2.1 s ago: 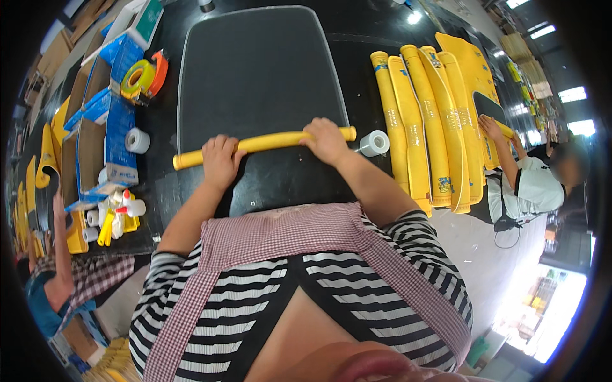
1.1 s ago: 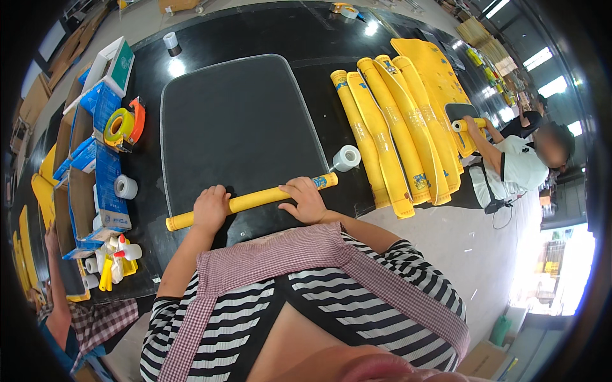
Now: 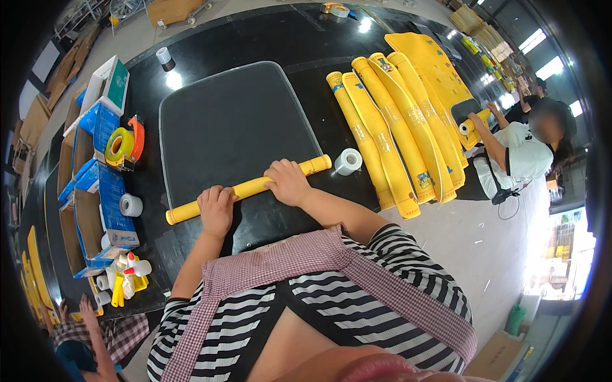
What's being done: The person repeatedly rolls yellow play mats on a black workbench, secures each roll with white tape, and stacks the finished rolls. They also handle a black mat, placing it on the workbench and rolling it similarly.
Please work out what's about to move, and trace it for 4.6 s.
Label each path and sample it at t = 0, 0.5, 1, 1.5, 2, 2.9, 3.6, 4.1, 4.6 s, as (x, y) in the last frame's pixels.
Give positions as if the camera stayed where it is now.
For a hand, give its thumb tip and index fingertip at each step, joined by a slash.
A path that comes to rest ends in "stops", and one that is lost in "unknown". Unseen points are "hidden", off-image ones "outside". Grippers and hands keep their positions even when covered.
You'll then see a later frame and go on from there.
yellow play mat with black backing: (250, 188) (246, 174) (240, 161) (260, 217) (247, 182) (260, 209) (253, 196) (245, 179) (250, 187)
left hand: (235, 197)/(230, 188) (232, 173)/(225, 169) (226, 170)/(220, 159) (247, 223)/(237, 205) (240, 198)/(235, 184) (250, 225)/(241, 204) (239, 194)/(237, 189) (241, 194)/(233, 171) (246, 203)/(238, 181)
right hand: (267, 185)/(267, 175) (262, 181)/(258, 168) (252, 152)/(253, 151) (273, 206)/(266, 186) (250, 182)/(248, 170) (271, 213)/(266, 198) (263, 202)/(262, 187) (250, 175)/(253, 162) (265, 195)/(259, 173)

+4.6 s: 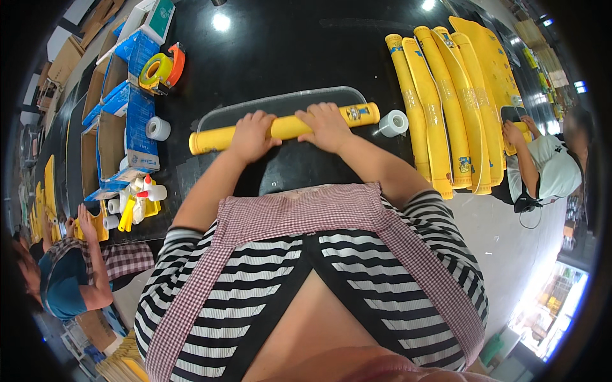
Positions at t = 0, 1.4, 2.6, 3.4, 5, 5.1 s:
yellow play mat with black backing: (286, 127) (288, 156) (284, 158) (287, 160) (287, 148) (287, 148)
left hand: (279, 142)/(274, 118) (227, 173)/(208, 164) (216, 179)/(203, 169) (216, 177)/(204, 167) (266, 162)/(262, 145) (273, 161)/(268, 144)
right hand: (300, 138)/(298, 114) (368, 152)/(369, 128) (354, 158)/(361, 130) (355, 161)/(363, 133) (333, 150)/(329, 130) (332, 148)/(327, 129)

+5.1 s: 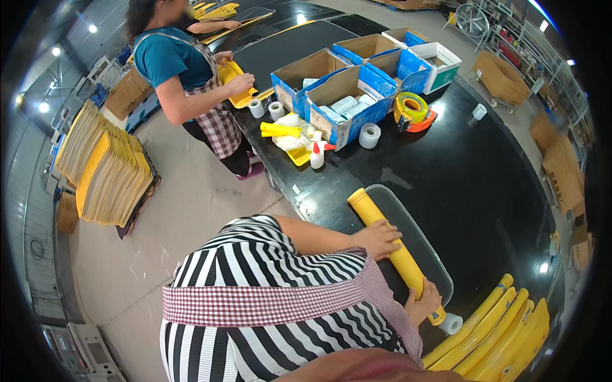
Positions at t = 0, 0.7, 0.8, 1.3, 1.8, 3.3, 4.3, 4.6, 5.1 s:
yellow play mat with black backing: (401, 258) (409, 253) (410, 254) (401, 265) (402, 265) (412, 273) (404, 273) (407, 268) (424, 257)
whitish roll of wrapping tape: (451, 324) (451, 324) (451, 324) (451, 324) (447, 318) (423, 279) (384, 282) (394, 277) (404, 279)
left hand: (387, 253)/(400, 243) (397, 257)/(417, 248) (398, 257)/(418, 247) (386, 264)/(408, 253) (385, 262)/(408, 250) (427, 282)/(431, 281) (386, 269)/(402, 267) (391, 264)/(412, 255) (418, 244)/(419, 236)
right hand: (412, 291)/(427, 280) (412, 284)/(431, 267) (413, 283)/(432, 269) (403, 289)/(422, 275) (453, 320)/(455, 309) (415, 268)/(422, 261) (392, 283)/(424, 261) (403, 276)/(431, 254) (410, 271)/(423, 260)

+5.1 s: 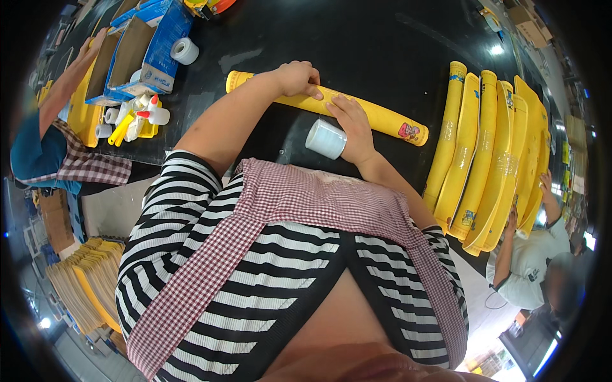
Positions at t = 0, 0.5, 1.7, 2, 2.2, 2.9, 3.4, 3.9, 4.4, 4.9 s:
yellow play mat with black backing: (331, 102) (338, 76) (339, 68) (334, 122) (343, 103) (337, 125) (345, 82) (338, 100) (337, 83) (340, 58)
whitish roll of wrapping tape: (326, 139) (349, 55) (344, 91) (337, 153) (345, 79) (327, 157) (345, 55) (340, 138) (353, 68) (340, 82)
left hand: (316, 95)/(312, 87) (324, 88)/(330, 59) (324, 78)/(329, 57) (315, 129)/(323, 104) (313, 107)/(327, 88) (308, 129)/(320, 102) (321, 93)/(332, 65) (325, 109)/(330, 89) (326, 88)/(331, 74) (330, 66)/(333, 51)
right hand: (327, 127)/(329, 107) (343, 61)/(347, 52) (345, 84)/(340, 71) (332, 138)/(331, 121) (339, 82)/(340, 73) (324, 147)/(324, 131) (341, 55)/(341, 48) (337, 124)/(335, 109) (346, 69)/(348, 60) (342, 80)/(338, 72)

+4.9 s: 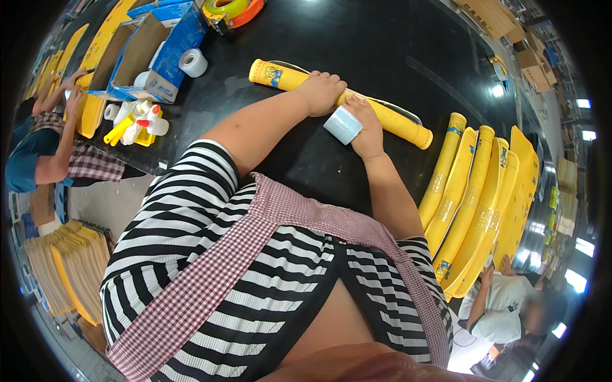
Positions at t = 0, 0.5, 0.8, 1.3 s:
whitish roll of wrapping tape: (342, 125) (394, 197) stops
right hand: (344, 122)/(342, 114) (401, 195)/(403, 189) stops

